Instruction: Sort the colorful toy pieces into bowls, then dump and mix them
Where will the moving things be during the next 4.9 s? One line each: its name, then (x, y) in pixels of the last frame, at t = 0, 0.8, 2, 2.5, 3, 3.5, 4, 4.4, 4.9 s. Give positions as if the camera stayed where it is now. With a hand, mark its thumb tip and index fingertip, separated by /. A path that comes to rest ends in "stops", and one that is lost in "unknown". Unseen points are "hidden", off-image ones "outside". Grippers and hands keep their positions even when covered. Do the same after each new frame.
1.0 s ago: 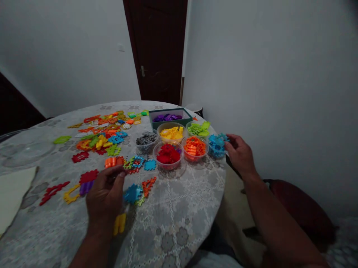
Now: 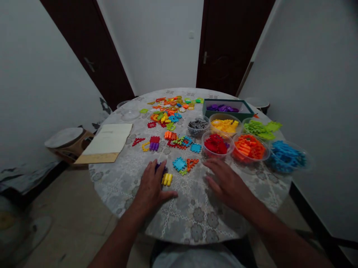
blue square piece: (179, 164) (180, 157) (175, 154) (158, 145) (152, 141) (187, 139) (178, 143) (182, 149) (183, 148)
orange triangle piece: (192, 163) (185, 158) (182, 155) (245, 137) hidden hidden hidden hidden hidden
green ring piece: (183, 172) hidden hidden (164, 145) (160, 144) (192, 144) (226, 132) (276, 123) hidden
dark purple square piece: (161, 168) hidden hidden hidden hidden hidden hidden (190, 155) (190, 153)
yellow ridged piece: (167, 179) (176, 162) hidden (162, 157) (158, 156) (188, 158) (181, 157) (184, 160) (182, 160)
left hand: (173, 192)/(166, 163) (182, 164)/(185, 155) (177, 159)/(177, 153) (167, 149)/(164, 144) (164, 147)/(158, 142) (197, 150)/(193, 144) (185, 147)/(183, 149) (186, 154)/(186, 155) (185, 153)/(186, 154)
right hand: (209, 176)/(203, 164) (185, 160)/(183, 154) (180, 160)/(181, 153) (244, 137)/(246, 130) (247, 140)/(245, 133) (199, 150)/(195, 143) (233, 135)/(229, 130) (284, 122)/(281, 119) (268, 127)/(263, 123)

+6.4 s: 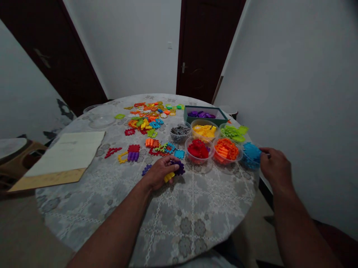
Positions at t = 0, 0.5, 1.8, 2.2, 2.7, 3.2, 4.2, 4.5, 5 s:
blue square piece: (180, 154) (180, 154) (180, 154) (180, 154) (180, 154) (180, 154) (180, 154) (176, 154) (167, 165)
dark purple square piece: (178, 167) (181, 169) (191, 146) hidden hidden hidden hidden hidden hidden
yellow ridged piece: (169, 176) (171, 177) (170, 174) (164, 167) (164, 169) (203, 127) hidden hidden hidden
left hand: (180, 167)/(178, 162) (181, 163)/(180, 162) (177, 158)/(179, 157) (156, 146)/(170, 151) (157, 145)/(171, 149) (146, 144)/(159, 148) (182, 157)/(172, 142) (176, 157)/(174, 147) (162, 177)/(164, 168)
right hand: (263, 154)/(258, 150) (195, 168)/(192, 162) (194, 143)/(195, 148) (205, 111)/(202, 108) (166, 171)/(159, 164) (205, 130)/(202, 126) (157, 202)/(155, 197) (158, 202)/(156, 198) (165, 180)/(159, 177)

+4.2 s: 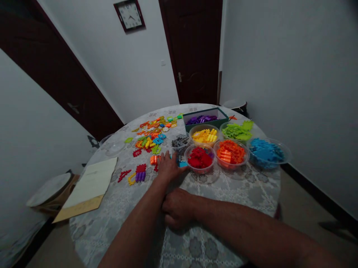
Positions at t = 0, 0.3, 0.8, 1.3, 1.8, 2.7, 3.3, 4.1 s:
blue square piece: (183, 164) (180, 166) (173, 178) (164, 192) stops
purple ridged piece: (140, 176) (140, 176) (140, 176) (141, 176) hidden hidden hidden (160, 184)
yellow arch piece: (132, 179) (132, 179) (132, 179) hidden hidden hidden hidden (160, 172)
red square piece: (141, 168) (141, 168) (141, 168) (141, 168) (144, 169) (149, 173) (155, 174) hidden
purple gear piece: (135, 199) (135, 199) (135, 199) (135, 199) (135, 199) (135, 199) (145, 214) hidden
green lattice piece: hidden hidden hidden hidden hidden (164, 182) (165, 181) (171, 174)
blue ring piece: (171, 162) (171, 162) (171, 162) (171, 162) (171, 162) (163, 192) (165, 190) hidden
left hand: (188, 167)/(176, 153) (182, 169)/(179, 158) (169, 192)/(170, 182) (143, 177)/(140, 169) (147, 171)/(146, 167) (152, 175)/(151, 173) (155, 177)/(154, 173) (160, 174)/(159, 169)
right hand: (166, 220)/(165, 214) (166, 220)/(165, 216) (167, 197)/(160, 195) (163, 207)/(162, 177) (162, 201)/(162, 176) (167, 194)/(162, 178) (168, 192)/(162, 177) (168, 184)/(167, 169)

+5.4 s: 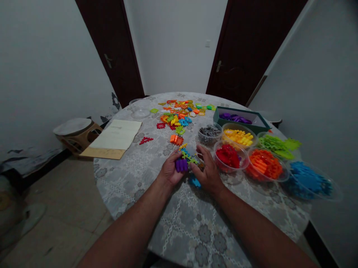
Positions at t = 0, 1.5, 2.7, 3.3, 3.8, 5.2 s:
purple ridged piece: (182, 165) (177, 158) (180, 163) (180, 162) (180, 161) (181, 166)
yellow arch piece: (183, 147) (177, 144) (183, 150) (182, 149) (183, 147) (237, 136)
green lattice piece: (190, 158) (184, 154) (186, 156) hidden hidden (187, 165)
left hand: (184, 153)/(183, 148) (179, 150)/(175, 150) (184, 155)/(183, 148) (186, 150)/(183, 148) (184, 151)/(183, 146) (190, 154)/(188, 151)
right hand: (191, 164)/(196, 146) (211, 141)/(208, 132) (202, 144)/(200, 139) (203, 141)/(203, 135) (215, 128)/(212, 122) (233, 133)/(229, 130)

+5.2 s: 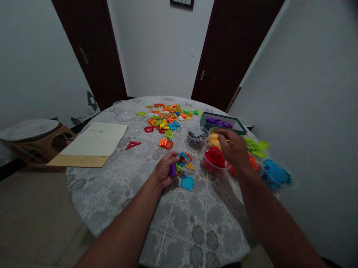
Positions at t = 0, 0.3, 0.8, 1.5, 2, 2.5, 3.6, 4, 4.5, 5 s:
green lattice piece: (179, 168) (179, 168) (176, 163) (177, 164) (176, 160) (182, 157) (185, 159) (220, 146) (264, 145) hidden
blue ring piece: (182, 159) (183, 158) (246, 149) (274, 164) hidden hidden hidden hidden hidden hidden
left hand: (182, 158)/(179, 155) (183, 158)/(180, 155) (178, 156)/(181, 153) (175, 161)/(179, 151) (177, 164)/(180, 154) (179, 159)/(177, 150) (183, 155)/(181, 153) (181, 155)/(177, 153) (178, 153)/(174, 152) (169, 165)/(165, 155)
right hand: (220, 136)/(216, 133) (186, 161)/(184, 159) (256, 155)/(250, 151) (285, 165)/(276, 159) (184, 180)/(177, 166) (180, 174)/(174, 166) (189, 160)/(185, 157) (229, 149)/(225, 145) (268, 146)/(271, 148) (202, 185)/(198, 178)

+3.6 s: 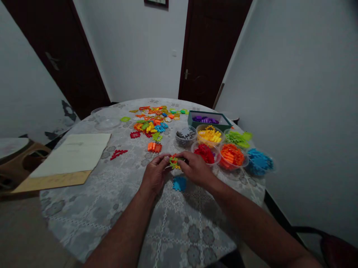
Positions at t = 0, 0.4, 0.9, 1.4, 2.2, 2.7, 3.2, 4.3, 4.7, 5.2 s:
blue square piece: (180, 183) (180, 183) (180, 183) (180, 183) (181, 178) (272, 150) hidden hidden hidden hidden
purple gear piece: hidden hidden hidden (152, 192) (163, 163) hidden hidden hidden hidden hidden
green lattice piece: (174, 162) (207, 144) (247, 136) hidden hidden hidden hidden hidden hidden hidden
yellow triangle piece: (179, 166) (179, 166) (179, 166) (179, 166) (179, 166) (179, 165) (180, 164) (157, 150) (171, 158) (174, 162)
bunch of red and orange pieces: (176, 159) (176, 159) (176, 159) (176, 159) (176, 159) (180, 157) (178, 161) (158, 166) (170, 176) (171, 174)
left hand: (171, 157)/(169, 156) (170, 158)/(165, 156) (166, 157)/(162, 155) (157, 171)/(153, 160) (166, 169)/(164, 158) (182, 168)/(176, 153) (180, 166)/(177, 160) (152, 145)/(162, 150) (169, 154)/(174, 157) (169, 155)/(171, 156)
right hand: (178, 161)/(174, 159) (215, 145)/(211, 141) (251, 137)/(254, 138) (193, 185)/(189, 178) (182, 186)/(179, 171) (267, 153)/(275, 145) (266, 161)/(269, 155) (177, 167)/(173, 159) (175, 168)/(172, 158) (176, 168)/(174, 165)

